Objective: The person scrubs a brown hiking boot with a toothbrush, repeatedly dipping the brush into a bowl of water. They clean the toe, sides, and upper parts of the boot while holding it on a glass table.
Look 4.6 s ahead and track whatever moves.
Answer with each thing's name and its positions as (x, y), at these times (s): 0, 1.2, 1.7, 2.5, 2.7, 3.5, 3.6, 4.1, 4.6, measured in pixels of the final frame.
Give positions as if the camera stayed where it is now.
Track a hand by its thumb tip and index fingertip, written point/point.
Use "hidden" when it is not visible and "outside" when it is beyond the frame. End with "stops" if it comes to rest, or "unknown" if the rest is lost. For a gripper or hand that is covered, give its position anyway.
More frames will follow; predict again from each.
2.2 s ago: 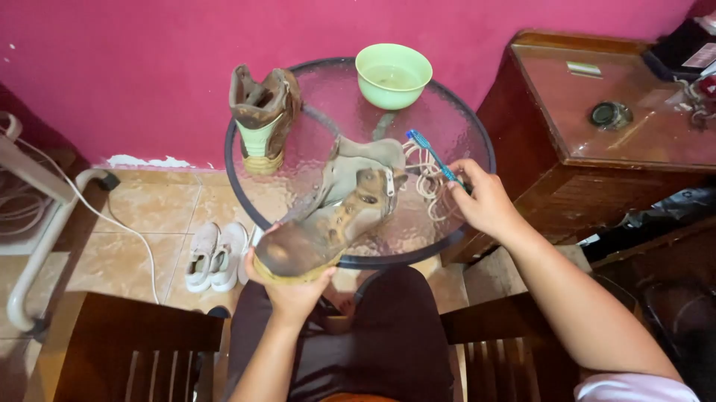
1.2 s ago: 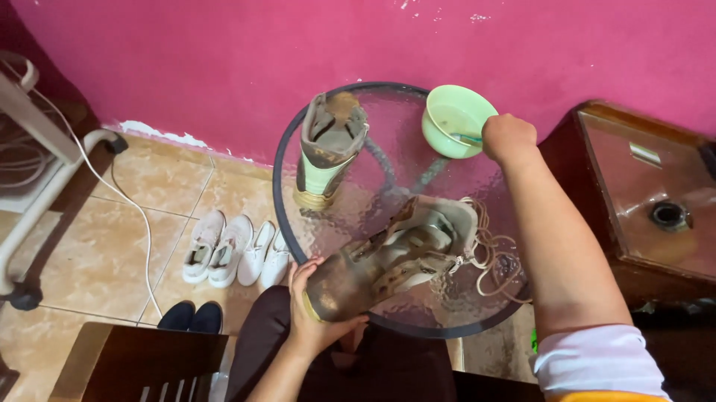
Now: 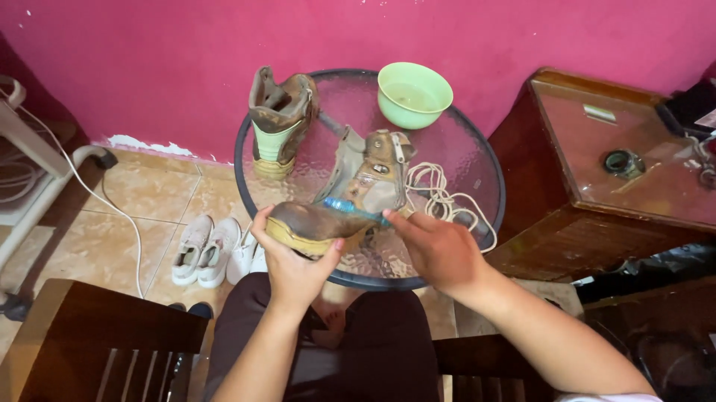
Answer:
brown hiking boot: (347, 199) (354, 208) (345, 198) (339, 199) (341, 202) (349, 213) (349, 212) (359, 217) (363, 219)
blue toothbrush: (364, 213) (401, 210) (373, 230) (382, 221) (408, 188) (404, 220) (416, 196) (410, 216) (416, 218)
left hand: (343, 243)/(271, 205) (345, 256)/(272, 222) (328, 244)/(258, 222) (319, 245)/(256, 227) (328, 253)/(260, 232) (342, 265)/(275, 234) (341, 266)/(275, 234) (353, 271)/(289, 234) (358, 274)/(294, 236)
right hand: (409, 234)/(392, 221) (427, 229)/(413, 214) (397, 249)/(388, 244) (407, 245)/(394, 229) (427, 208)/(420, 191) (444, 228)/(425, 218) (454, 212)/(438, 198) (453, 228)/(429, 214) (451, 245)/(440, 239)

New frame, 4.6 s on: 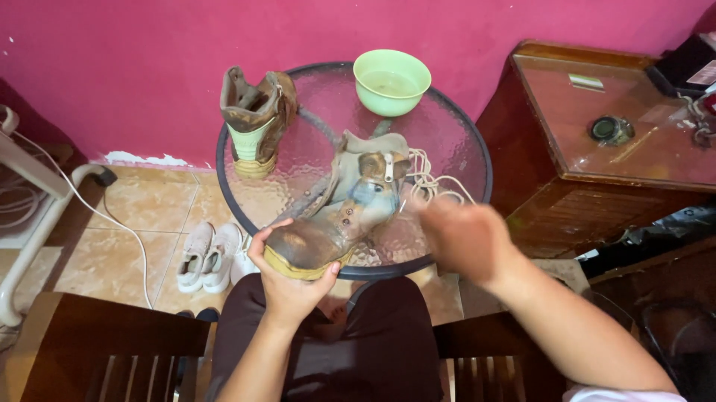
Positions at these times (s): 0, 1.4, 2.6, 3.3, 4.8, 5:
brown hiking boot: (340, 208) (338, 204) (327, 189) (334, 190) (325, 182) (336, 185)
blue toothbrush: (394, 202) (362, 231) (371, 204) (374, 211) (364, 215) (354, 252)
left hand: (341, 262)/(272, 230) (337, 257)/(267, 225) (302, 258)/(261, 232) (320, 256)/(277, 229) (325, 251)/(289, 229) (330, 254)/(304, 233)
right hand: (431, 226)/(420, 220) (400, 247)/(392, 246) (388, 224)/(379, 223) (395, 234)/(381, 216) (391, 239)/(386, 231) (382, 265)/(369, 254)

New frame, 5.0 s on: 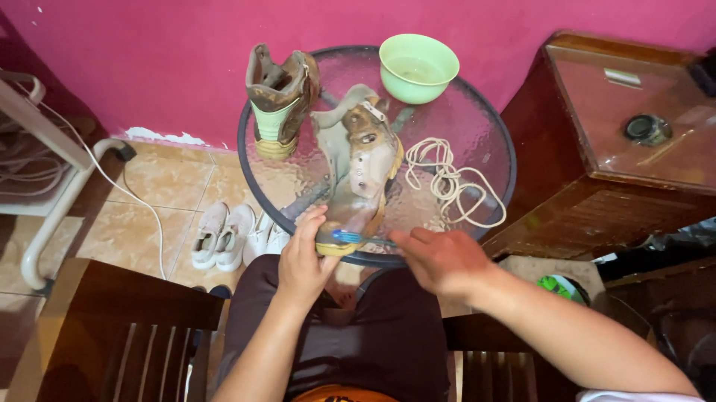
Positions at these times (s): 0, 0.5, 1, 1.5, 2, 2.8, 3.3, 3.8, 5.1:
brown hiking boot: (358, 170) (362, 170) (380, 185) (379, 182) (382, 181) (377, 183) (389, 192) (391, 193) (406, 191)
blue toothbrush: (373, 239) (381, 224) (386, 218) (370, 247) (386, 216) (371, 226) (373, 232) (390, 209) (379, 213)
left hand: (348, 240)/(324, 217) (345, 243)/(329, 216) (363, 267)/(340, 222) (359, 262)/(333, 213) (363, 258)/(334, 214) (364, 259)/(320, 213) (363, 256)/(328, 205) (367, 257)/(329, 205) (373, 250)/(335, 199)
right hand: (400, 254)/(387, 242) (406, 242)/(403, 237) (413, 232)/(403, 221) (395, 259)/(387, 251) (416, 232)/(407, 224) (401, 238)/(399, 232) (415, 245)/(390, 234) (430, 218)/(407, 211) (422, 239)/(393, 212)

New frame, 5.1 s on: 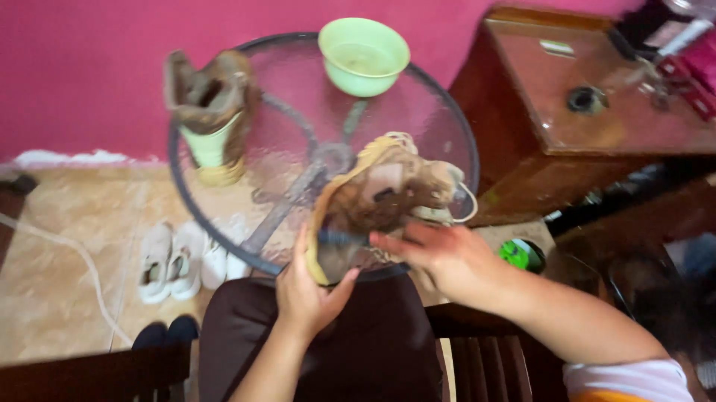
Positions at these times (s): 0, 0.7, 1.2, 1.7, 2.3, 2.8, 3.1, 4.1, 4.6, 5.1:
blue toothbrush: (358, 239) (350, 264) (366, 215) (358, 227) (367, 215) (354, 247) (351, 254) (360, 238) (359, 239) (351, 252)
right hand: (408, 259)/(374, 236) (405, 267)/(365, 261) (419, 238)/(376, 215) (418, 239)/(368, 227) (420, 235)/(379, 216) (412, 251)/(368, 243) (409, 259)/(369, 250) (402, 242)/(363, 239) (408, 247)/(376, 241) (397, 257)/(363, 251)

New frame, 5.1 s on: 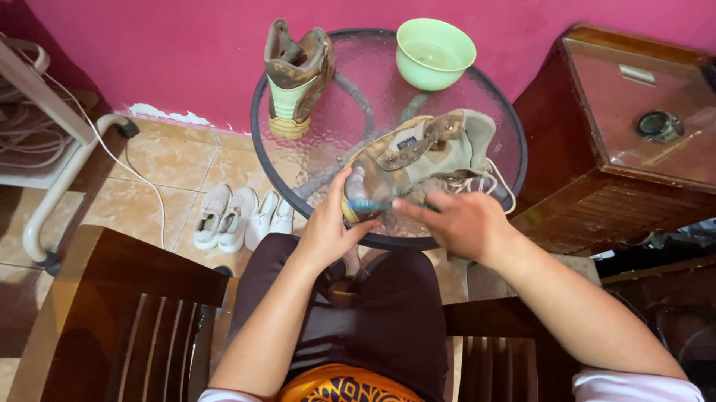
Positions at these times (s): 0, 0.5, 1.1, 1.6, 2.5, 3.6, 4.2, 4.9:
brown hiking boot: (414, 163) (410, 160) (415, 165) (415, 163) (410, 156) (408, 158) (402, 153) (409, 154)
blue toothbrush: (386, 207) (384, 230) (385, 196) (378, 208) (400, 186) (429, 167) (405, 191) (391, 207)
left hand: (378, 228)/(350, 169) (383, 228)/(346, 171) (380, 227)/(348, 172) (378, 226)/(345, 172) (378, 218)/(342, 173) (377, 213)/(346, 178) (370, 207)/(343, 177) (373, 218)/(353, 168)
right hand: (427, 220)/(397, 208) (428, 234)/(395, 227) (419, 219)/(389, 205) (415, 234)/(386, 215) (433, 203)/(410, 192) (456, 188)/(438, 167) (431, 205)/(419, 190) (426, 224)/(407, 209)

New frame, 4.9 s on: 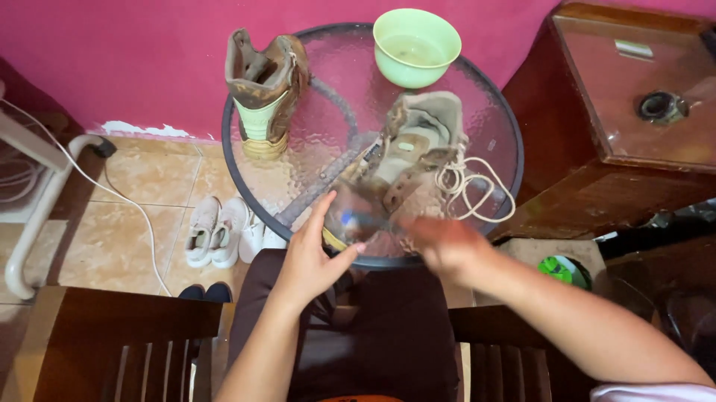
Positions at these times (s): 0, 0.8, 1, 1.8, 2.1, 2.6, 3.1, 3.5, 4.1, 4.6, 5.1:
brown hiking boot: (393, 172) (387, 169) (389, 167) (382, 159) (384, 154) (385, 156) (385, 157) (385, 154) (385, 154) (386, 154) (382, 163)
blue toothbrush: (380, 223) (366, 242) (387, 212) (400, 216) (403, 220) (406, 210) (419, 198) (417, 208) (419, 198) (402, 224) (413, 216)
left hand: (360, 247)/(333, 193) (358, 253)/(333, 197) (353, 252)/(336, 198) (379, 252)/(347, 208) (367, 251)/(359, 200) (368, 251)/(363, 203) (368, 251)/(363, 204) (368, 252)/(364, 204) (370, 253)/(365, 206) (373, 252)/(364, 204) (396, 258)/(370, 216)
right hand: (419, 239)/(398, 224) (397, 256)/(383, 243) (411, 231)/(399, 215) (431, 228)/(417, 215) (427, 226)/(418, 217) (430, 222)/(417, 210) (441, 200)/(429, 197) (436, 212)/(417, 203) (441, 199)/(429, 190) (419, 218)/(414, 210) (427, 184)/(429, 188)

